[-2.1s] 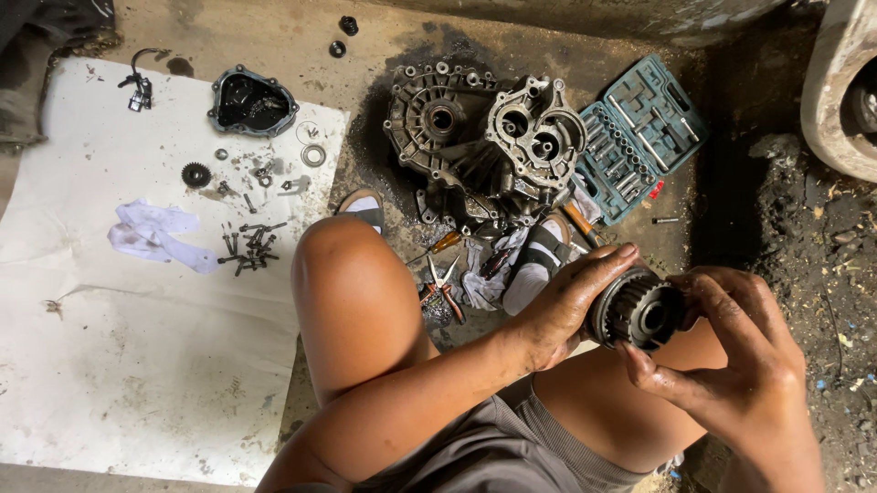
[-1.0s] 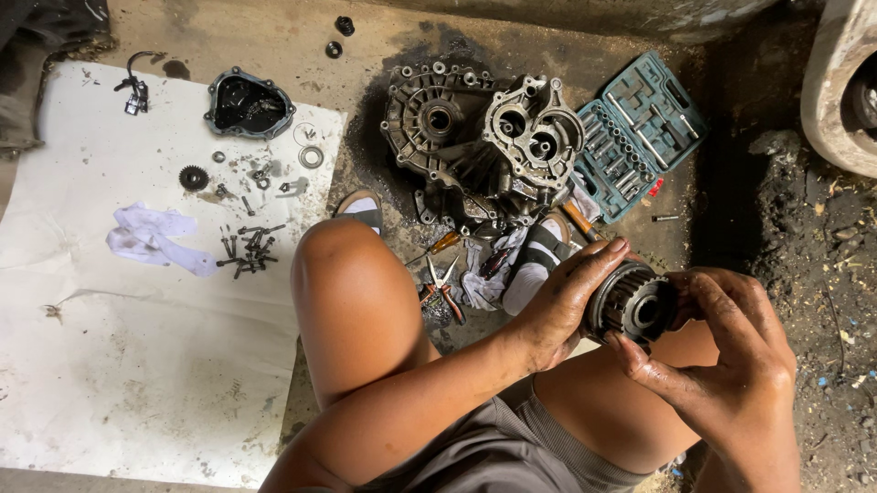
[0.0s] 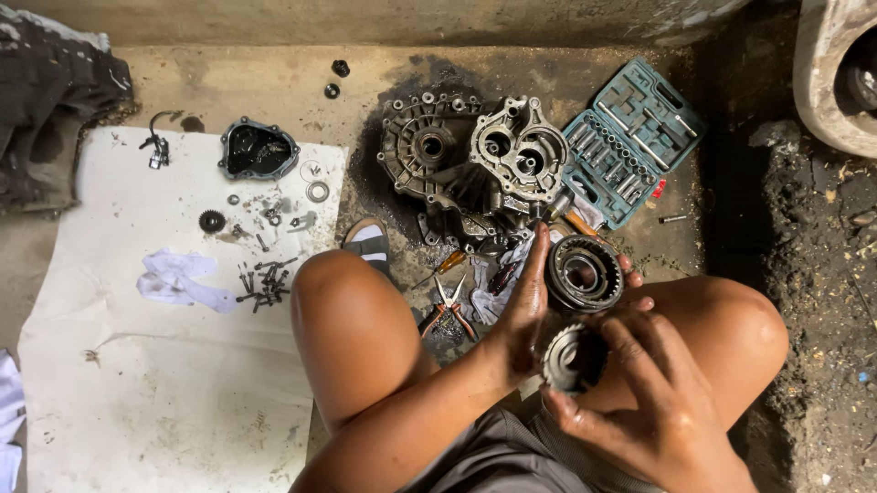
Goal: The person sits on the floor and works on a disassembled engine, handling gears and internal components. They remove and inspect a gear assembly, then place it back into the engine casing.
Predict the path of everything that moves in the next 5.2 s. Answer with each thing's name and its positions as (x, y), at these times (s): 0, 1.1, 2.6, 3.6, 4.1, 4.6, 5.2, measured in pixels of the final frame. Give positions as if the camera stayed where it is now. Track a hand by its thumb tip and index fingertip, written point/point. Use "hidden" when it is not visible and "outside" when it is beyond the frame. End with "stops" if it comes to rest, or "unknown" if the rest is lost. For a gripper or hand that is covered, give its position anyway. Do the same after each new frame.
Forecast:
splined metal gear hub: (573, 357) (549, 348) (681, 182) (570, 253) (577, 261) (581, 242) (579, 238)
round gear assembly with synchronizer sleeve: (584, 274) (579, 280) (551, 207) (540, 253) (546, 259) (547, 249) (537, 250)
left hand: (537, 225)/(617, 266) (553, 241)/(602, 251) (529, 148)/(600, 180) (539, 199)/(579, 207) (545, 201)/(585, 215) (544, 198)/(578, 206) (525, 196)/(559, 207)
right hand: (559, 402)/(598, 318) (570, 376)/(622, 316) (638, 237)/(721, 131) (581, 305)/(586, 213) (590, 309)/(586, 225) (575, 296)/(591, 196) (576, 289)/(584, 205)

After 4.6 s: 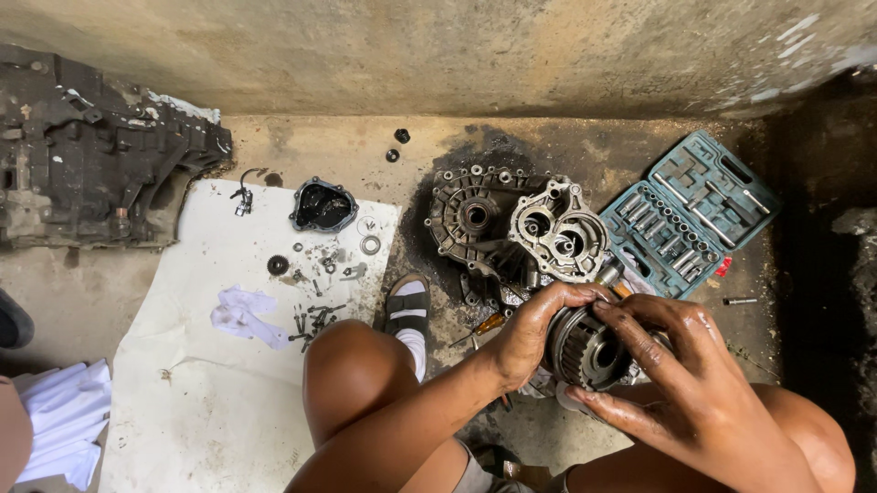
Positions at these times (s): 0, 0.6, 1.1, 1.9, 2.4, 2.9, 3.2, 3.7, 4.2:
splined metal gear hub: (598, 353) (594, 351) (598, 357) (598, 348) (598, 331) (591, 332) (607, 346) (615, 319) (649, 286)
round gear assembly with synchronizer sleeve: (573, 344) (565, 340) (568, 345) (568, 338) (571, 322) (577, 329) (580, 336) (581, 323) (596, 282)
left hand: (571, 293)/(608, 303) (555, 285)/(591, 297) (565, 293)/(597, 304) (562, 287)/(595, 294) (560, 277)/(605, 291) (558, 269)/(611, 300) (565, 282)/(608, 307) (558, 268)/(625, 300) (572, 228)/(645, 251)
right hand: (590, 407)/(608, 311) (590, 402)/(599, 321) (599, 405)/(597, 326) (592, 402)/(602, 311) (587, 381)/(621, 291) (610, 408)/(619, 296) (607, 405)/(608, 308) (597, 364)/(631, 280) (609, 321)/(677, 256)

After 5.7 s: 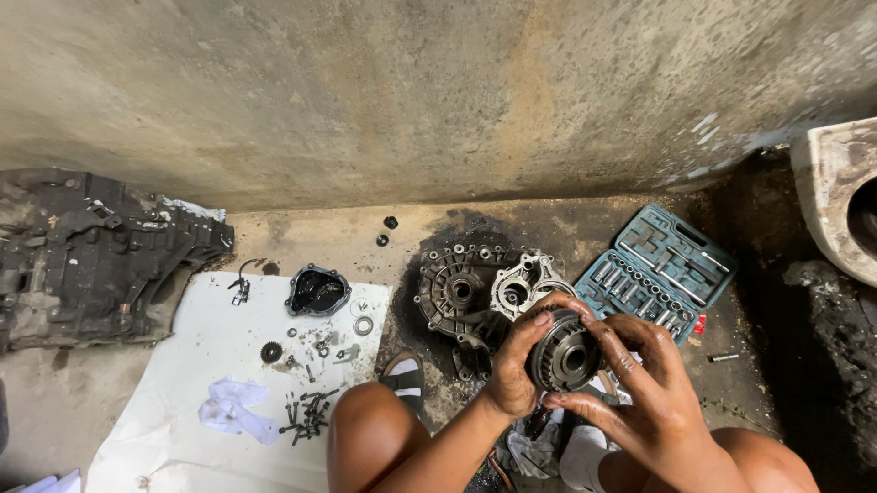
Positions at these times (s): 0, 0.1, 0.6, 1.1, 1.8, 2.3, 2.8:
splined metal gear hub: (570, 357) (567, 355) (548, 335) (581, 321) (571, 351) (580, 338) (611, 318)
round gear assembly with synchronizer sleeve: (556, 349) (554, 348) (540, 334) (582, 308) (571, 331) (571, 337) (596, 320)
left hand: (541, 316)/(578, 310) (539, 314)/(574, 307) (540, 339)/(567, 302) (568, 337)/(556, 286) (559, 363)/(538, 302) (532, 305)/(561, 326) (543, 293)/(609, 327)
right hand: (561, 406)/(598, 327) (562, 406)/(590, 323) (568, 340)/(565, 317) (583, 333)/(604, 296) (589, 367)/(601, 309) (601, 321)/(572, 327) (624, 291)/(597, 308)

